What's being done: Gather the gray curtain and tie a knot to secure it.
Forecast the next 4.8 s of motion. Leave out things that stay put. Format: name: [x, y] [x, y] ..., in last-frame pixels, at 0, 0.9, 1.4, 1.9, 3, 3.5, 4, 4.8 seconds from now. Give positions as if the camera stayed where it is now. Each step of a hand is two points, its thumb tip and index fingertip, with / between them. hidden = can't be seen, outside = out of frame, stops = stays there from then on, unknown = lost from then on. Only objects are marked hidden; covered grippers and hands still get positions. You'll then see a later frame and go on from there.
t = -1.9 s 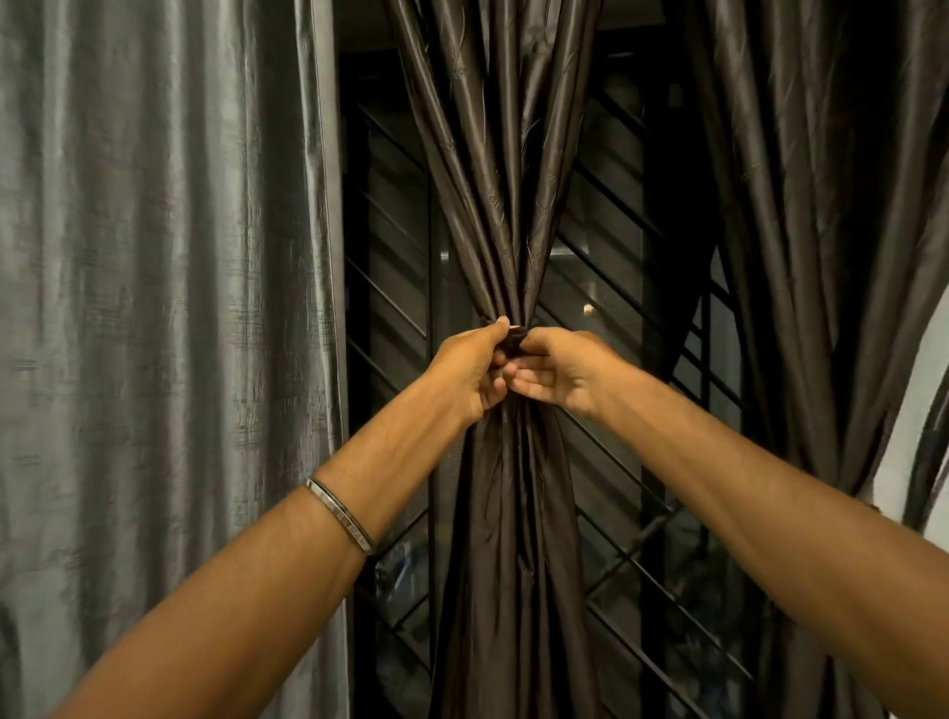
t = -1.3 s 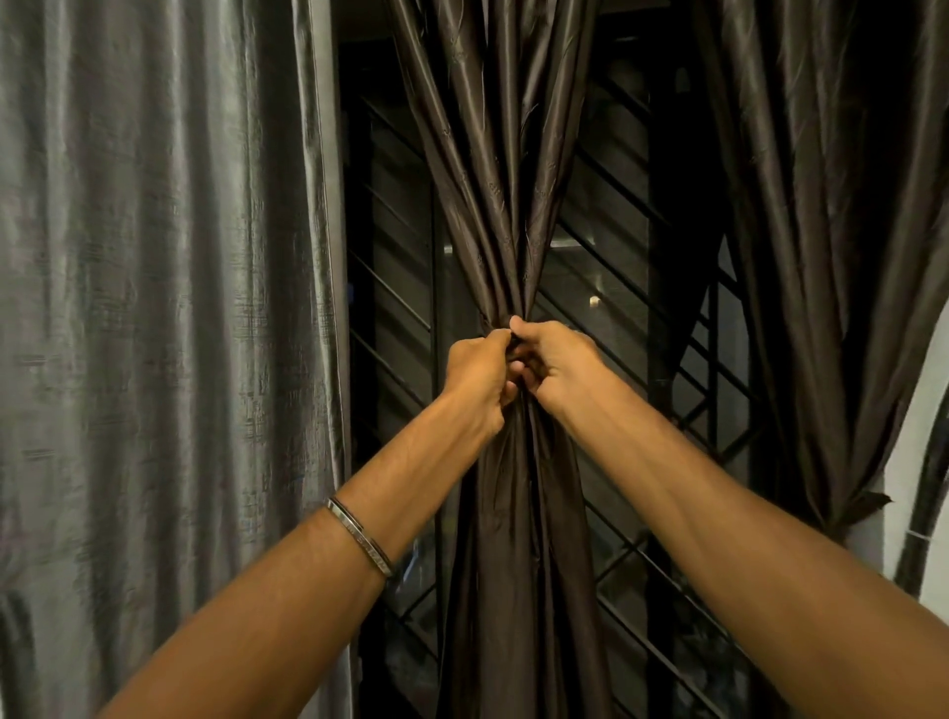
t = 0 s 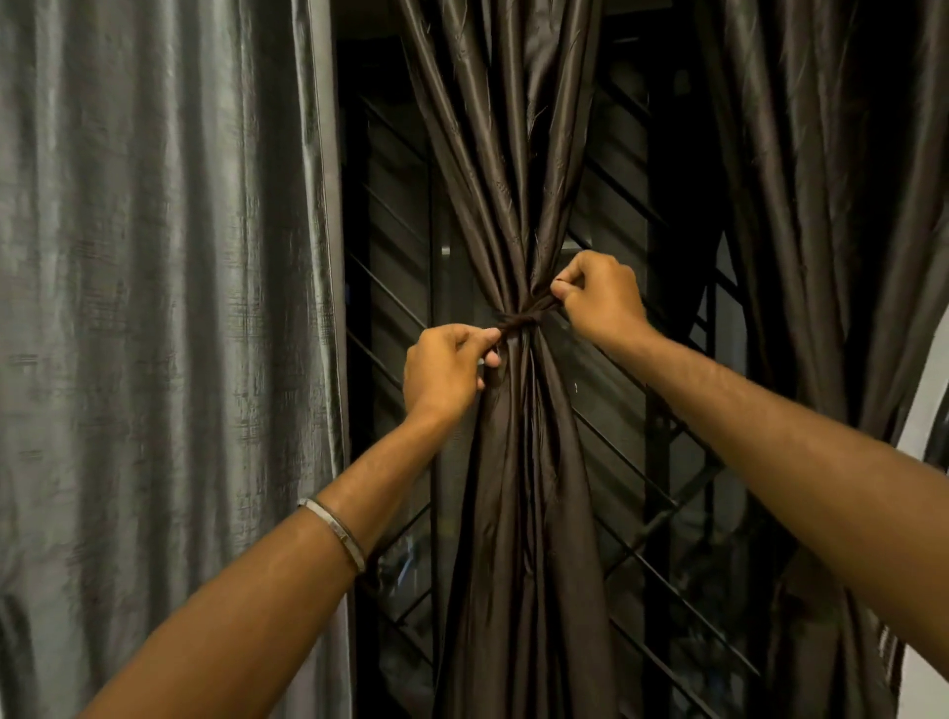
dark brown curtain: [520, 314] [509, 312] [502, 325] [505, 319] [340, 388] stops
left hand: [492, 324]/[502, 346] [539, 424]/[499, 385] [533, 435]/[513, 417] [524, 467]/[502, 437] [323, 516]/[278, 509] [146, 565]/[126, 526] [110, 575]/[92, 534] [89, 499]/[41, 476]
right hand: [556, 283]/[556, 289] [488, 321]/[520, 315] [482, 397]/[507, 382] [490, 421]/[522, 420] [344, 490]/[366, 464] [236, 539]/[279, 514] [238, 541]/[270, 526] [295, 488]/[359, 440]

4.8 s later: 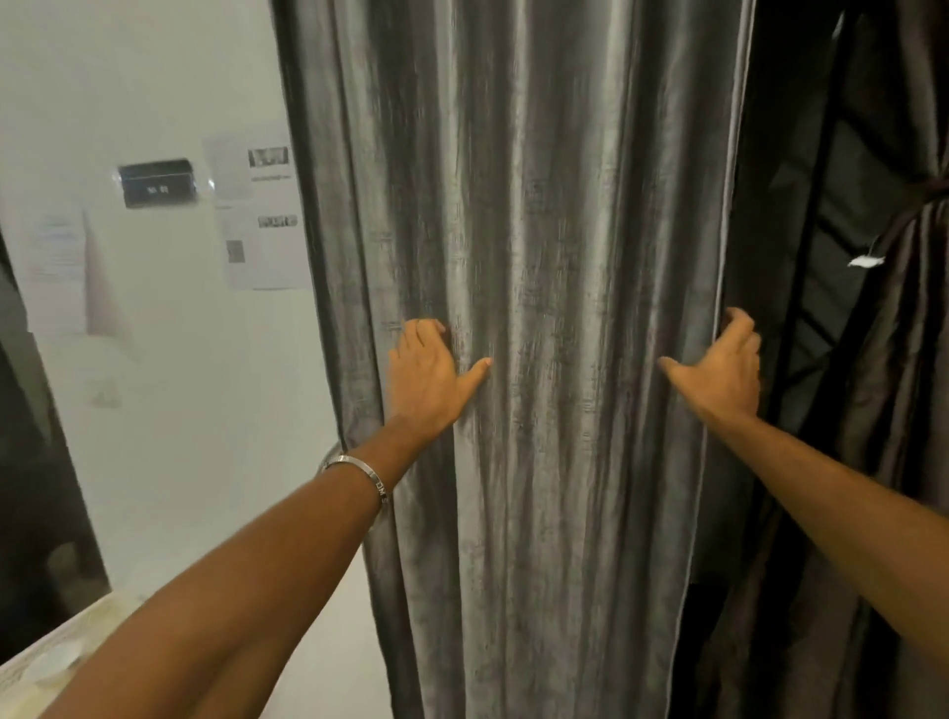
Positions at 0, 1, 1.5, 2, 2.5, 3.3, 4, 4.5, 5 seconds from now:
gray curtain: [534, 385] [489, 361] [473, 361] [451, 364] [455, 370] [466, 382] [489, 387] [502, 376] [500, 377]
left hand: [486, 360]/[438, 340] [481, 410]/[474, 407] [492, 431]/[490, 425] [523, 463]/[541, 433] [378, 391]/[341, 385] [383, 384]/[400, 390] [467, 417]/[460, 409] [495, 408]/[492, 398] [519, 444]/[518, 419]
right hand: [659, 360]/[726, 316] [630, 367]/[661, 373] [588, 366]/[606, 369] [511, 424]/[528, 398] [548, 413]/[560, 409] [557, 426]/[564, 411] [536, 442]/[547, 425] [520, 462]/[521, 436] [493, 457]/[496, 448]

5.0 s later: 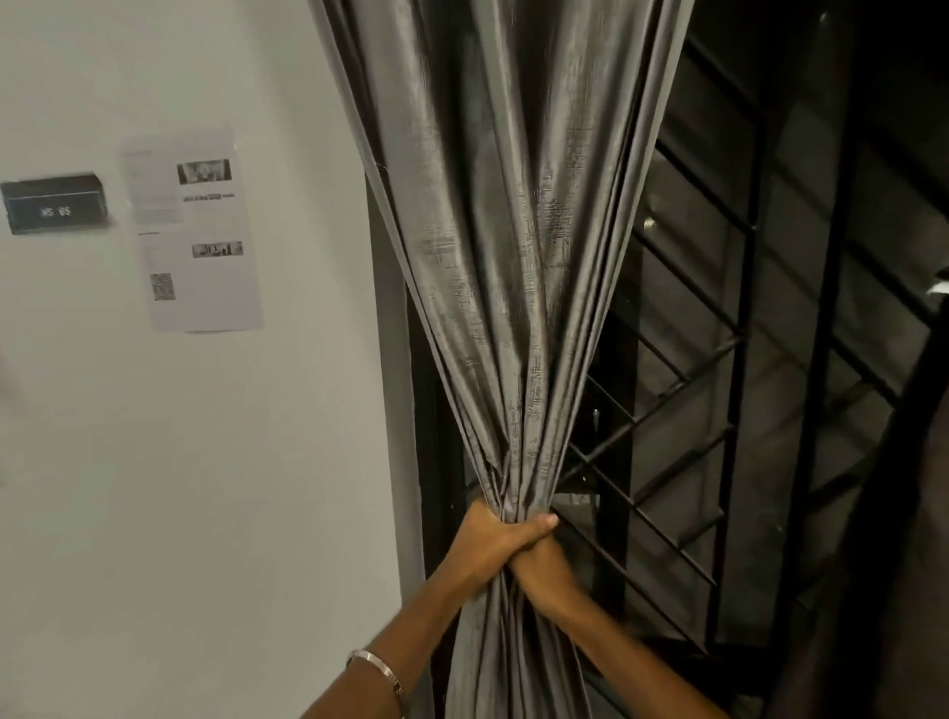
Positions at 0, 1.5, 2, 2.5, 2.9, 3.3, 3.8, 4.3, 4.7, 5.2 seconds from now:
left hand: [546, 523]/[540, 489] [540, 519]/[544, 524] [534, 523]/[545, 508] [532, 529]/[542, 511] [531, 523]/[538, 510] [530, 523]/[537, 524] [526, 513]/[521, 503] [535, 506]/[530, 518] [522, 518]/[510, 575] [514, 531]/[541, 552]
right hand: [511, 539]/[510, 523] [540, 509]/[544, 527] [522, 519]/[514, 535] [519, 527]/[500, 536] [517, 527]/[516, 533] [530, 512]/[522, 507] [529, 512]/[510, 549] [523, 515]/[497, 521] [534, 516]/[512, 531] [550, 518]/[550, 543]

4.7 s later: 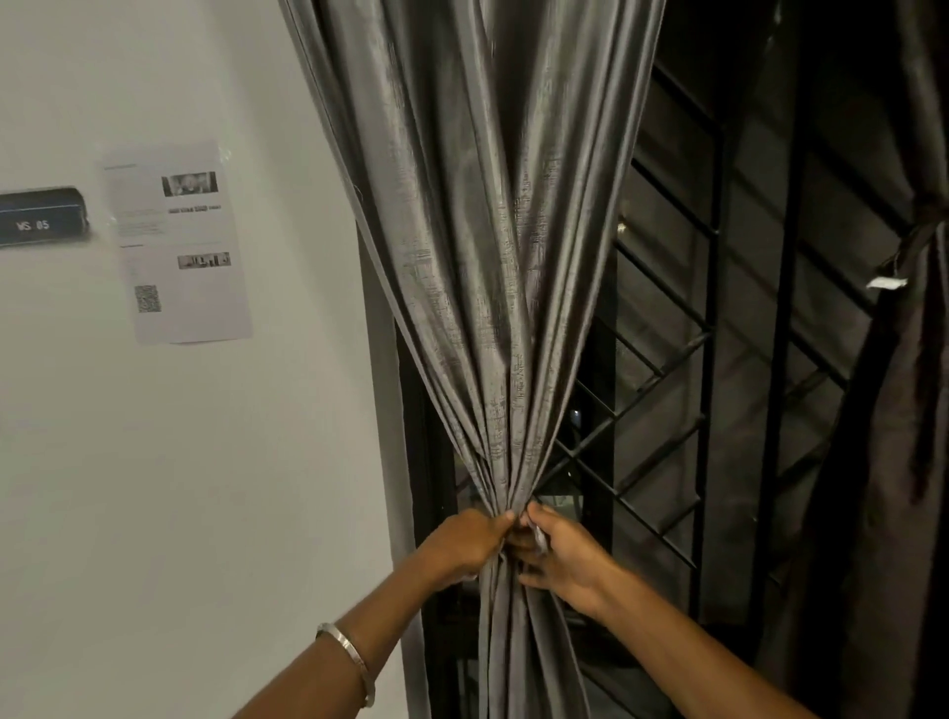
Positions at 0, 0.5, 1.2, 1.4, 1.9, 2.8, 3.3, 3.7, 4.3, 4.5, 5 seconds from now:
gray curtain: [504, 437] [518, 441] [525, 441] [528, 443] [519, 441] [517, 440] [518, 442] [523, 444] [518, 447] stops
left hand: [516, 509]/[507, 563] [507, 523]/[534, 541] [517, 524]/[552, 524] [525, 520]/[568, 532] [534, 514]/[559, 526] [529, 535]/[530, 533] [532, 528]/[548, 537] [529, 523]/[544, 536] [527, 526]/[533, 537] [529, 530]/[537, 547] [519, 530]/[532, 541]
right hand: [527, 507]/[506, 522] [542, 508]/[543, 532] [541, 523]/[518, 523] [536, 539]/[524, 562] [531, 523]/[527, 561] [556, 514]/[548, 524] [541, 520]/[530, 525] [532, 537]/[530, 549] [532, 524]/[522, 541] [519, 518]/[518, 535] [526, 527]/[533, 526]

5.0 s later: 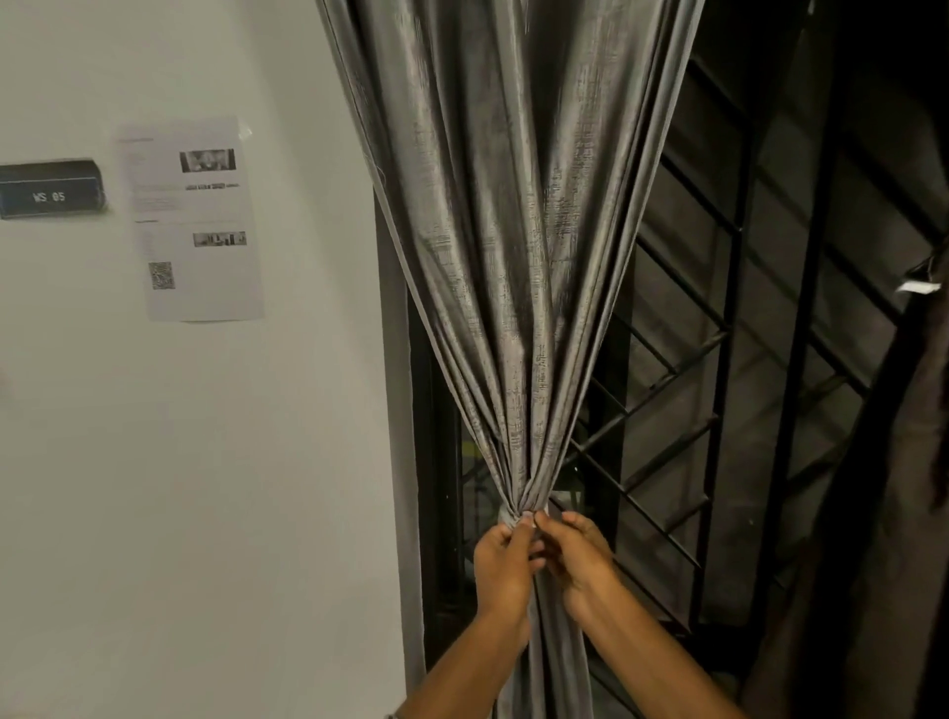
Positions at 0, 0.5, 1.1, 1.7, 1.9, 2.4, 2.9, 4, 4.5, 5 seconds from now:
left hand: [528, 522]/[541, 532] [526, 533]/[541, 527] [526, 537]/[532, 524] [528, 540]/[533, 529] [518, 538]/[526, 529] [520, 544]/[525, 528] [530, 552]/[530, 532] [518, 546]/[522, 531] [517, 558]/[515, 544] [512, 570]/[511, 555]
right hand: [534, 519]/[541, 518] [537, 539]/[535, 516] [530, 510]/[531, 516] [532, 530]/[527, 520] [529, 534]/[532, 519] [520, 526]/[519, 511] [528, 529]/[522, 517] [534, 525]/[522, 525] [544, 500]/[539, 505] [542, 495]/[539, 498]

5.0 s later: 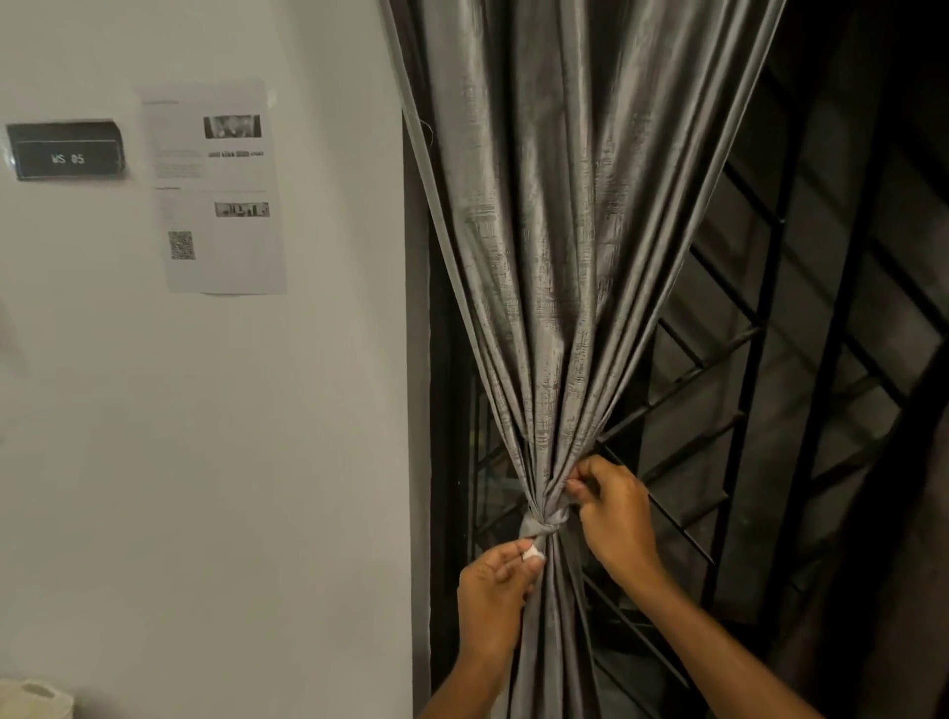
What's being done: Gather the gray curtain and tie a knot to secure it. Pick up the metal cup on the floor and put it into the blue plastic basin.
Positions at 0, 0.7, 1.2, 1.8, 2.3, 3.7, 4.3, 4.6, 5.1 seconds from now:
gray curtain: [549, 437] [537, 437] [540, 435] [562, 446] outside stops
left hand: [537, 560]/[536, 545] [564, 586]/[547, 562] [561, 669]/[532, 608] outside outside outside outside outside outside
right hand: [569, 485]/[568, 489] [518, 565]/[529, 540] [517, 634]/[542, 589] outside outside outside outside outside outside

